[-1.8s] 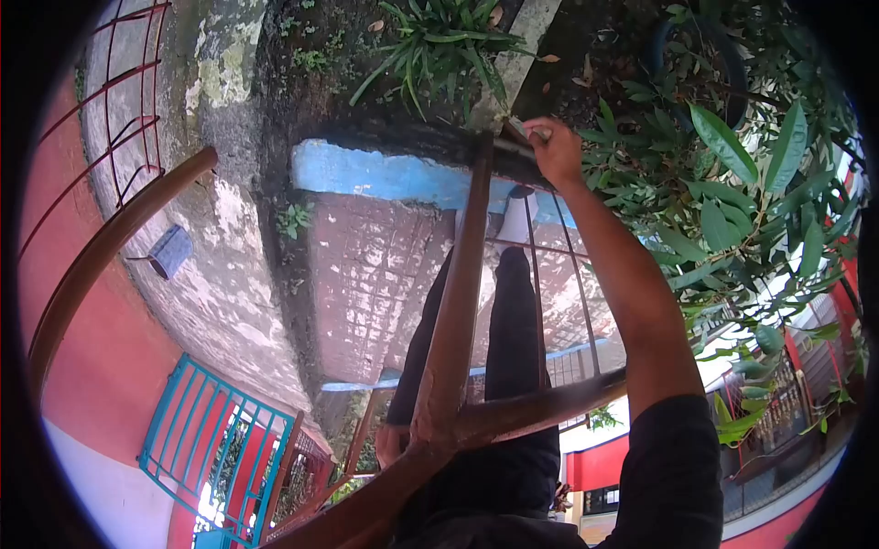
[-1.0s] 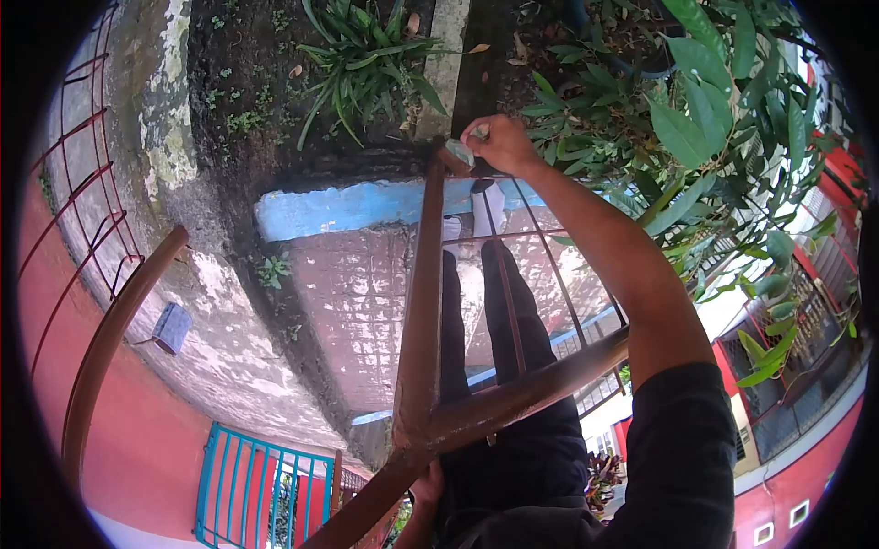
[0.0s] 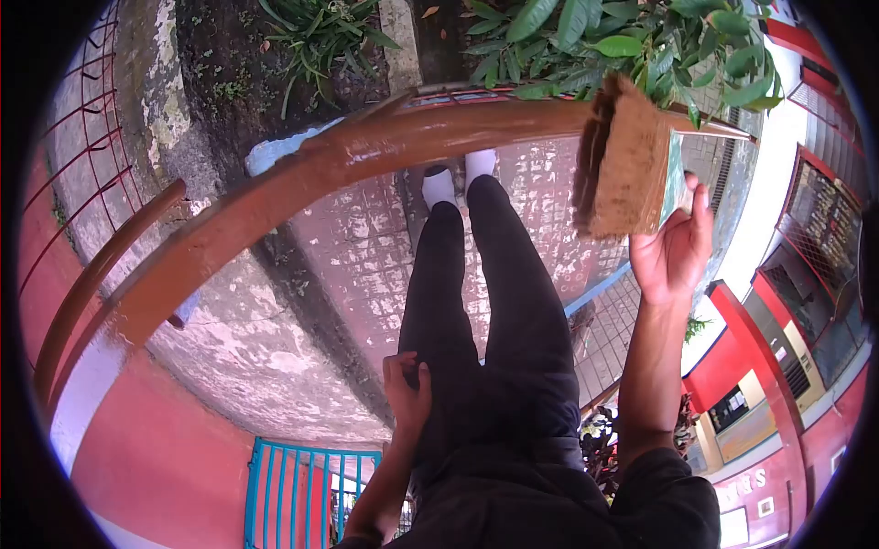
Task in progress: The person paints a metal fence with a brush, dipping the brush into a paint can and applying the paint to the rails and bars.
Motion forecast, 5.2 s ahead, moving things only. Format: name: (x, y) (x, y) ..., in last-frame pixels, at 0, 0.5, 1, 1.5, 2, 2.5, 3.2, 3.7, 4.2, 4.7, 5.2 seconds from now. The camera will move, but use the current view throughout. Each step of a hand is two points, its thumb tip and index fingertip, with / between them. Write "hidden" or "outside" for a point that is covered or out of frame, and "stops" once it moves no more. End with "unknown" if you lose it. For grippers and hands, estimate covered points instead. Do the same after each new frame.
paintbrush with green handle: (657, 172) (539, 249) (515, 223) (469, 149) (454, 116) (439, 105) (453, 124) (444, 140) (446, 154) (436, 135) (434, 131)
left hand: (423, 367)/(414, 356) (453, 386)/(443, 374) (448, 385)/(440, 373) (447, 344)/(441, 334) (471, 204)/(450, 210) (472, 192)/(449, 186) (453, 191)/(413, 202) (442, 193)/(408, 212) stops
right hand: (700, 190)/(686, 182) (573, 259)/(569, 254) (534, 232)/(529, 228) (477, 157)/(476, 152) (465, 123)/(465, 115) (443, 110)/(444, 102) (466, 132)/(464, 127) (461, 156)/(454, 149) (443, 172)/(442, 167) (433, 147)/(432, 146) (430, 143)/(431, 142)

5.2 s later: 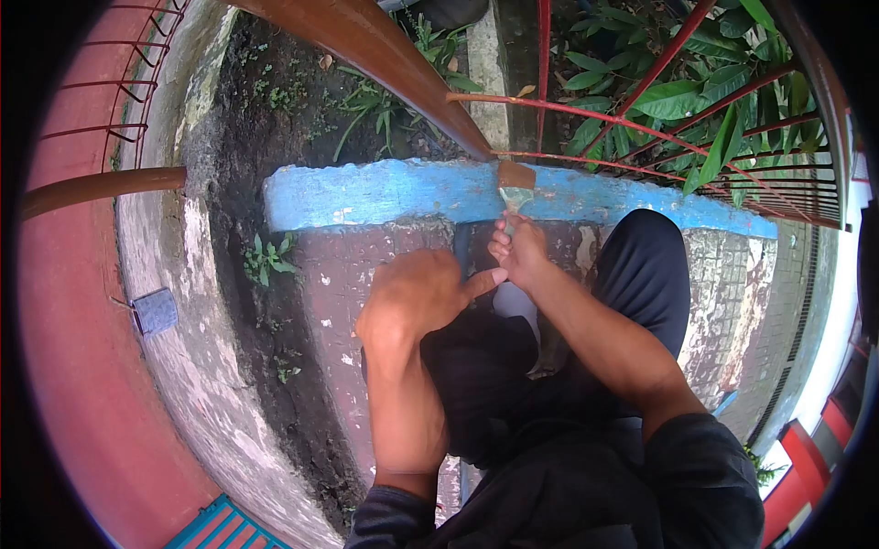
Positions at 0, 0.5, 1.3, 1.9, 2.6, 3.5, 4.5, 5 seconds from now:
paintbrush with green handle: (515, 196) (490, 196) (510, 187) (511, 183) (490, 196) (514, 201) (544, 216) (534, 155)
left hand: (500, 275)/(438, 301) (507, 280)/(440, 299) (507, 281)/(444, 298) (513, 277)/(445, 294) (527, 294)/(489, 294) (522, 299)/(517, 316) (549, 313)/(504, 309) (559, 319)/(509, 311)
right hand: (507, 213)/(509, 213) (491, 217)/(490, 216) (503, 202)/(503, 200) (503, 198)/(507, 196) (497, 217)/(494, 218) (585, 264)/(571, 273) (560, 239)/(556, 256) (549, 189)/(558, 195)

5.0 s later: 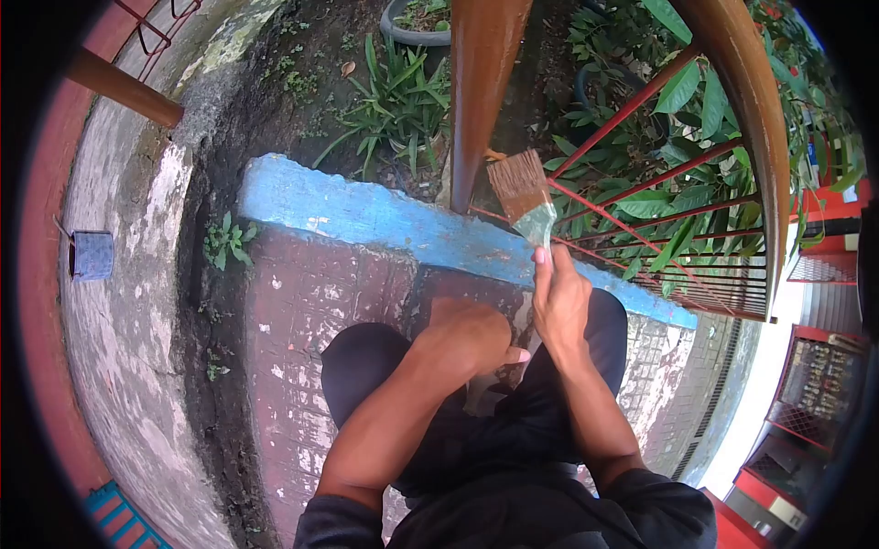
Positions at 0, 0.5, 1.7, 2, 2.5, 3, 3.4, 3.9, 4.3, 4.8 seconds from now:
paintbrush with green handle: (534, 221) (535, 225) (602, 247) (613, 182) (643, 263) (571, 196) (564, 197) (563, 215) (554, 200) (561, 224)
right hand: (541, 252)/(543, 259) (531, 258)/(536, 258) (602, 285)/(606, 271) (619, 234)/(620, 214) (642, 322)/(661, 307) (593, 223)/(600, 213) (584, 238)/(594, 224) (564, 269)/(576, 254) (585, 249)/(588, 240) (567, 284)/(579, 271)

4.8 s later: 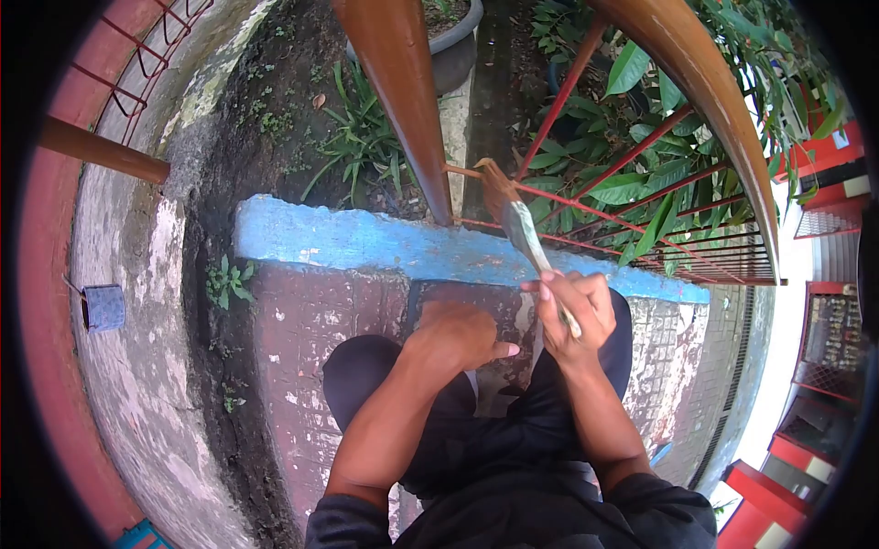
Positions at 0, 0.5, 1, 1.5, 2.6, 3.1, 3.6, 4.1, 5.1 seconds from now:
paintbrush with green handle: (522, 226) (538, 258) (520, 223) (577, 198) (500, 102) (514, 126) (507, 126) (505, 120) (580, 211)
left hand: (520, 352)/(472, 344) (520, 352)/(471, 346) (522, 356)/(472, 351) (526, 349)/(474, 345) (537, 356)/(491, 349) (539, 357)/(495, 347) (539, 359)/(497, 353) (531, 380)/(516, 366) (531, 393)/(519, 381)
right hand: (538, 284)/(546, 271) (552, 309)/(557, 298) (531, 283)/(533, 270) (597, 267)/(606, 254) (555, 56)/(547, 61) (523, 63)/(525, 68) (501, 59)/(515, 58) (507, 56)/(515, 77) (656, 238)/(659, 230)

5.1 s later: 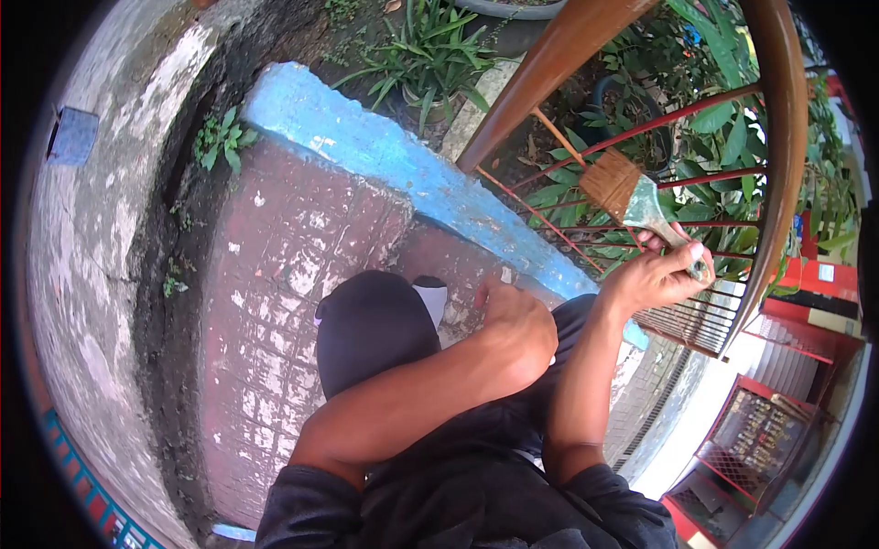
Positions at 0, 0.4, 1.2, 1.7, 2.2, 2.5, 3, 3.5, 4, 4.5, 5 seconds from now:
paintbrush with green handle: (643, 205) (624, 220) (595, 213) (621, 213) (570, 234) (645, 220) (626, 216) (601, 232) (598, 409) hidden (771, 31)
left hand: (531, 360)/(519, 345) (547, 372)/(515, 353) (551, 368)/(516, 349) (552, 365)/(514, 349) (553, 363)/(514, 349) (558, 368)/(514, 351) (563, 372)/(521, 345) (544, 389)/(501, 369) (483, 530)/(470, 523) (487, 543)/(463, 542) (518, 454)/(478, 466)
right hand: (702, 251)/(698, 249) (631, 248)/(644, 253) (560, 248)/(579, 252) (600, 250)/(629, 250) (550, 269)/(570, 265) (618, 261)/(640, 269) (599, 257)/(628, 256) (571, 273)/(596, 267) (632, 426)/(612, 416) unknown

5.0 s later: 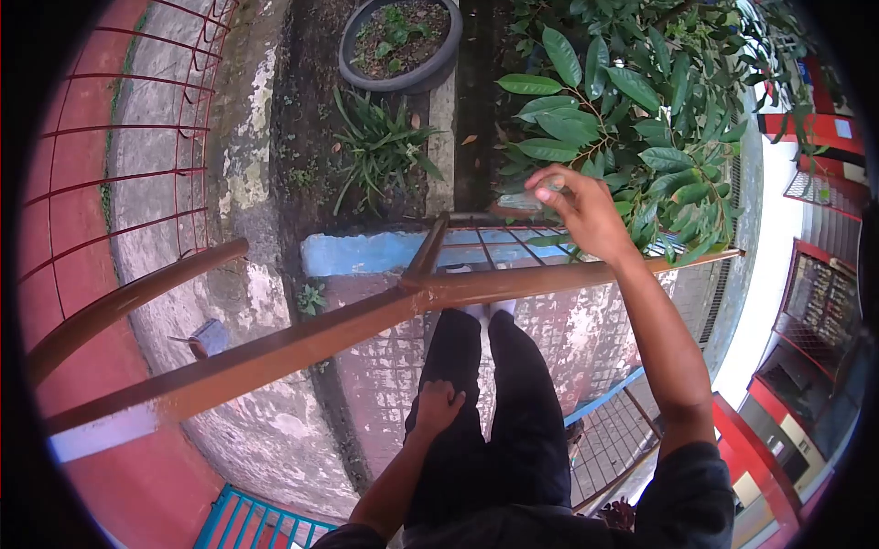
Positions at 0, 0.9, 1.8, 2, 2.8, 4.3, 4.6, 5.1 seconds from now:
paintbrush with green handle: (522, 203) (507, 219) (482, 218) (504, 214) (484, 212) (474, 213) (486, 214) (500, 224)
left hand: (464, 395)/(449, 400) (483, 380)/(473, 384) (461, 383)/(475, 369) (468, 374)/(480, 372) (493, 371)/(481, 372) (496, 362)/(485, 363) (495, 364)/(484, 364) (491, 369)/(482, 370)
right hand: (539, 193)/(537, 187) (521, 186)/(518, 190) (491, 197)/(496, 197) (521, 160)/(516, 173) (476, 174)/(488, 175) (468, 177)/(477, 173) (494, 172)/(503, 176) (505, 175)/(515, 175)

